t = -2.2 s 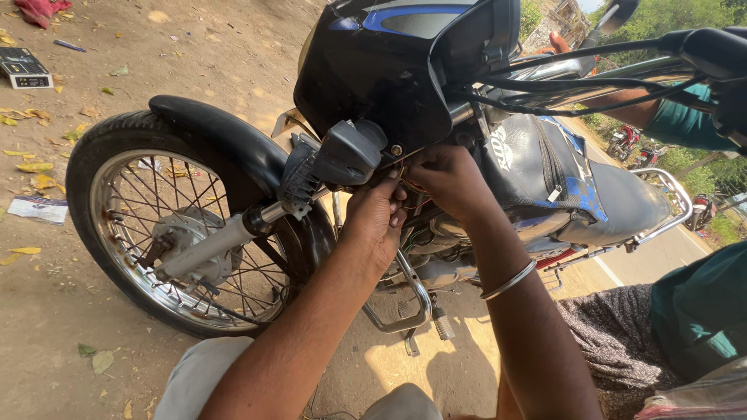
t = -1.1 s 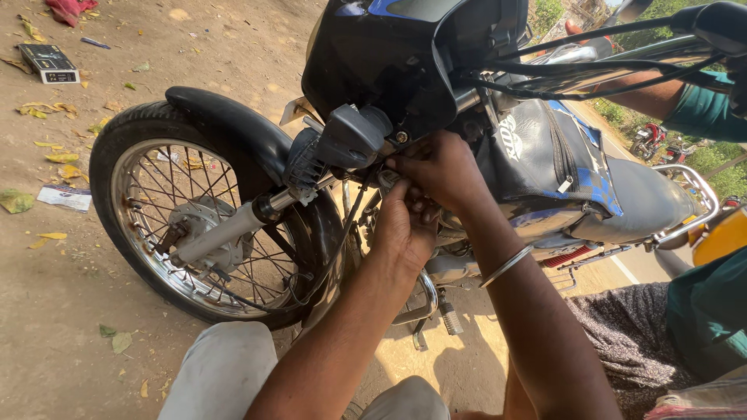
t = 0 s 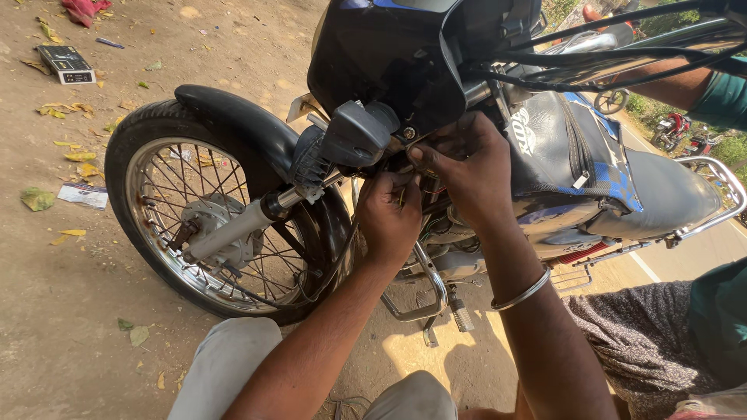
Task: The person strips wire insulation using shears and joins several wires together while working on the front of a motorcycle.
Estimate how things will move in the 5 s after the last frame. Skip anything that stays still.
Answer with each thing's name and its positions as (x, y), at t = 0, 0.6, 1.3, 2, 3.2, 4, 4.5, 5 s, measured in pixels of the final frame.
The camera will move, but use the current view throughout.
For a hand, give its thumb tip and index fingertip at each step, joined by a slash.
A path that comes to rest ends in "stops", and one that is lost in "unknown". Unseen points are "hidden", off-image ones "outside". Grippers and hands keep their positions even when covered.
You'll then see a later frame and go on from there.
bunch of coloured wires: (409, 177) (429, 165) (430, 163) (423, 164) (426, 173) (419, 149) (418, 148) (434, 178)
left hand: (416, 180)/(410, 183) (428, 175)/(428, 174) (411, 157)/(417, 158) (411, 160)/(413, 166) (413, 177)/(405, 177) (400, 157)/(411, 165) (414, 156)/(415, 153) (414, 157)/(414, 159)
right hand: (416, 154)/(436, 137) (414, 152)/(429, 149) (421, 174)/(432, 137) (431, 170)/(430, 140) (411, 168)/(410, 151) (406, 189)/(420, 185) (419, 167)/(434, 172) (385, 257)/(399, 262)

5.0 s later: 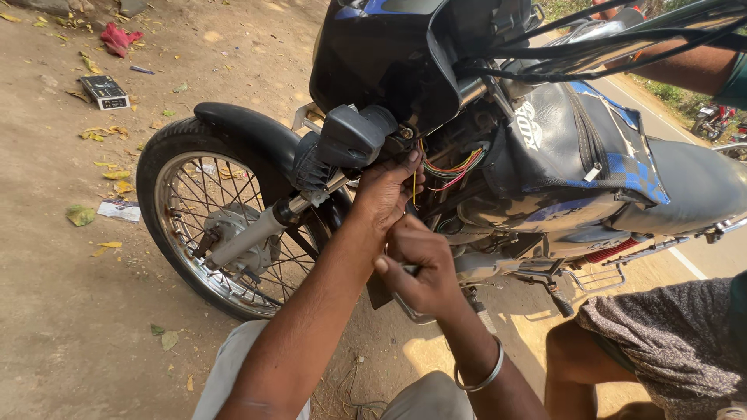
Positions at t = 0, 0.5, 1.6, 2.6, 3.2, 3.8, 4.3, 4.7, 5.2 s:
bunch of coloured wires: (437, 170) (414, 162) (452, 158) (461, 148) (492, 139) (479, 150) (485, 156) (477, 157) (468, 159)
left hand: (414, 150)/(415, 152) (403, 145)/(411, 153) (435, 130)/(434, 141) (467, 175)/(468, 169) (485, 146)/(486, 139) (465, 157)/(475, 143) (471, 173)/(475, 170) (459, 178)/(466, 174) (455, 177)/(466, 171)
right hand: (382, 253)/(399, 258) (428, 152)/(427, 135) (468, 175)/(474, 163) (488, 158)/(493, 155) (477, 169)/(485, 162) (489, 169)/(508, 156) (480, 193)/(489, 187) (470, 190)/(480, 184) (465, 185)/(455, 187)

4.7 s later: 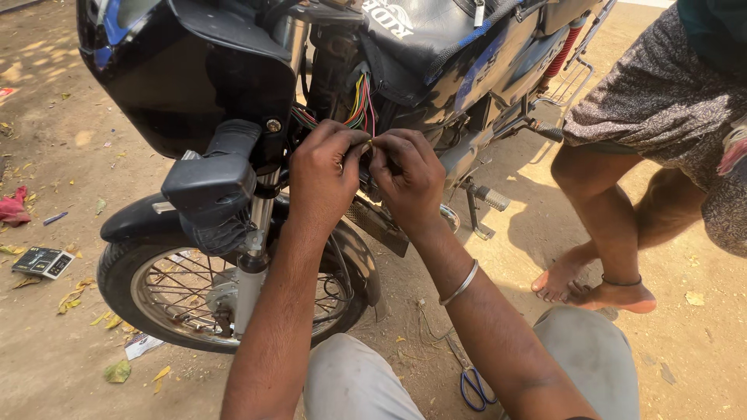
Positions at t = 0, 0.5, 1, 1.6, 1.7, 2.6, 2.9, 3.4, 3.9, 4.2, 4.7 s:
bunch of coloured wires: (360, 114) (358, 118) (365, 114) (373, 111) (376, 112) (396, 114) (406, 108) (403, 112) (397, 114) (406, 115) (405, 114)
roll of black electrical tape: hidden (382, 178) (389, 176) (397, 173) hidden hidden hidden (408, 171) (399, 175) hidden hidden
left hand: (361, 145)/(364, 135) (357, 146)/(362, 133) (363, 140)/(368, 131) (361, 145)/(375, 131) (362, 145)/(375, 129) (369, 167)/(391, 131) (370, 165)/(393, 125) (369, 170)/(387, 131) (367, 174)/(390, 129) stops
right hand: (377, 148)/(380, 138) (376, 140)/(367, 150) (383, 140)/(383, 129) (381, 142)/(380, 133) (388, 141)/(389, 128) (394, 141)/(399, 137) (400, 141)/(405, 135) (397, 147)/(388, 143) (385, 141)/(378, 153) (400, 148)/(409, 137) (399, 151)/(402, 138)

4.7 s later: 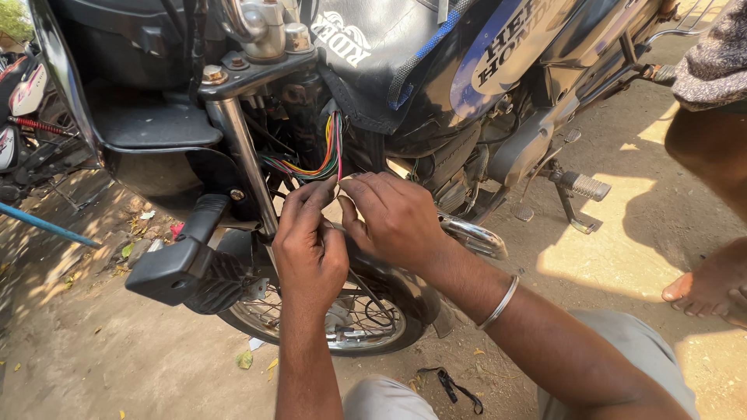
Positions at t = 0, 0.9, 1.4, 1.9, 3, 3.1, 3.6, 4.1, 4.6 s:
roll of black electrical tape: hidden (358, 218) (371, 206) (385, 194) (325, 228) (324, 230) (321, 251) (332, 238) (346, 247)
left hand: (322, 229)/(333, 178) (321, 222)/(331, 177) (318, 212)/(331, 178) (326, 184)/(326, 181) (316, 261)/(299, 249) (312, 262)/(296, 253) (311, 263)/(288, 260) (316, 270)/(300, 265) (332, 267)/(311, 263)
right hand: (346, 197)/(347, 183) (334, 187)/(338, 184) (341, 175)/(339, 188) (397, 183)/(372, 152) (339, 254)/(324, 242) (337, 256)/(322, 244) (332, 281)/(311, 266) (345, 269)/(319, 257) (362, 291)/(335, 270)

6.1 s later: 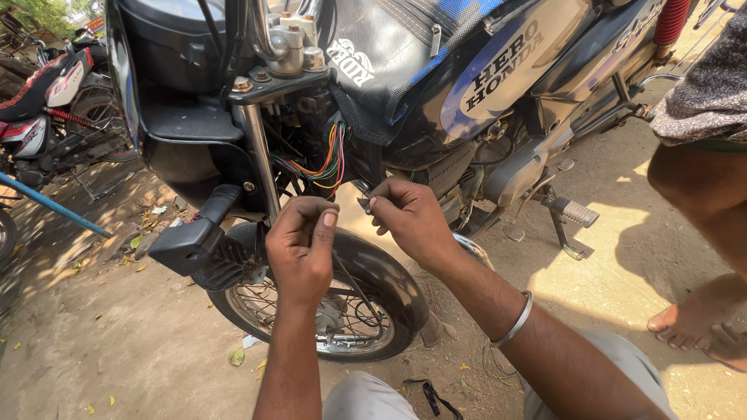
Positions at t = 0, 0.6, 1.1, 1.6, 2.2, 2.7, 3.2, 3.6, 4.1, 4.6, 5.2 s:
bunch of coloured wires: (327, 170) (333, 163) (332, 156) (321, 159) (324, 156) (326, 147) (324, 154) (325, 165) (325, 150) (323, 154) (317, 166)
roll of black electrical tape: (368, 205) (366, 200) (350, 201) hidden hidden (305, 165) (311, 184) (339, 198) (303, 165) (310, 169) (339, 190)
left hand: (335, 208)/(333, 204) (338, 192)/(333, 186) (319, 177)/(315, 175) (302, 187)/(294, 167) (307, 184)/(300, 187) (300, 198)/(294, 183) (290, 185)/(285, 181) (308, 200)/(305, 187) (298, 183)/(294, 184) (302, 197)/(302, 189) (306, 197)/(305, 191)
right hand: (370, 202)/(366, 209) (369, 180)/(356, 179) (358, 181)/(343, 179) (318, 182)/(316, 175) (320, 182)/(312, 173) (331, 161)/(317, 169) (318, 182)/(313, 186) (347, 180)/(344, 189) (317, 174)/(313, 179) (342, 167)/(337, 175) (358, 187)/(344, 184)

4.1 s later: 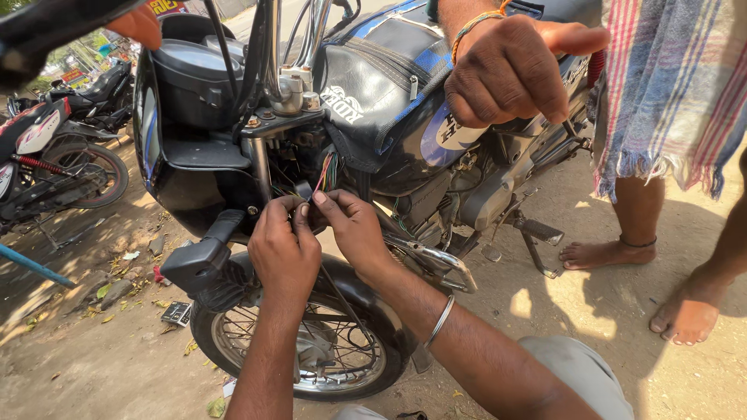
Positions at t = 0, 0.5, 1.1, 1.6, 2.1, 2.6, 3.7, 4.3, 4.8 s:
bunch of coloured wires: (323, 180) (322, 183) (316, 193) (326, 191) (332, 190) (325, 191) (295, 214) (298, 208) hidden
roll of black electrical tape: (305, 192) (311, 195) (336, 213) (334, 223) hidden hidden (345, 282) hidden hidden
blue-handled shears: hidden hidden hidden hidden hidden hidden hidden outside (515, 410)
left hand: (301, 207)/(297, 208) (304, 220)/(304, 212) (307, 220)/(306, 215) (319, 219)/(317, 213) (340, 210)/(336, 212) (335, 205)/(336, 211) (273, 224)/(284, 216) (265, 218)/(272, 223) unknown
right hand: (316, 200)/(311, 206) (339, 193)/(333, 201) (353, 209)/(340, 208) (339, 208)/(331, 216) (347, 216)/(344, 218) (335, 356)/(345, 346) (350, 285)/(350, 274) (454, 385)/(466, 378) (503, 410)/(513, 409)

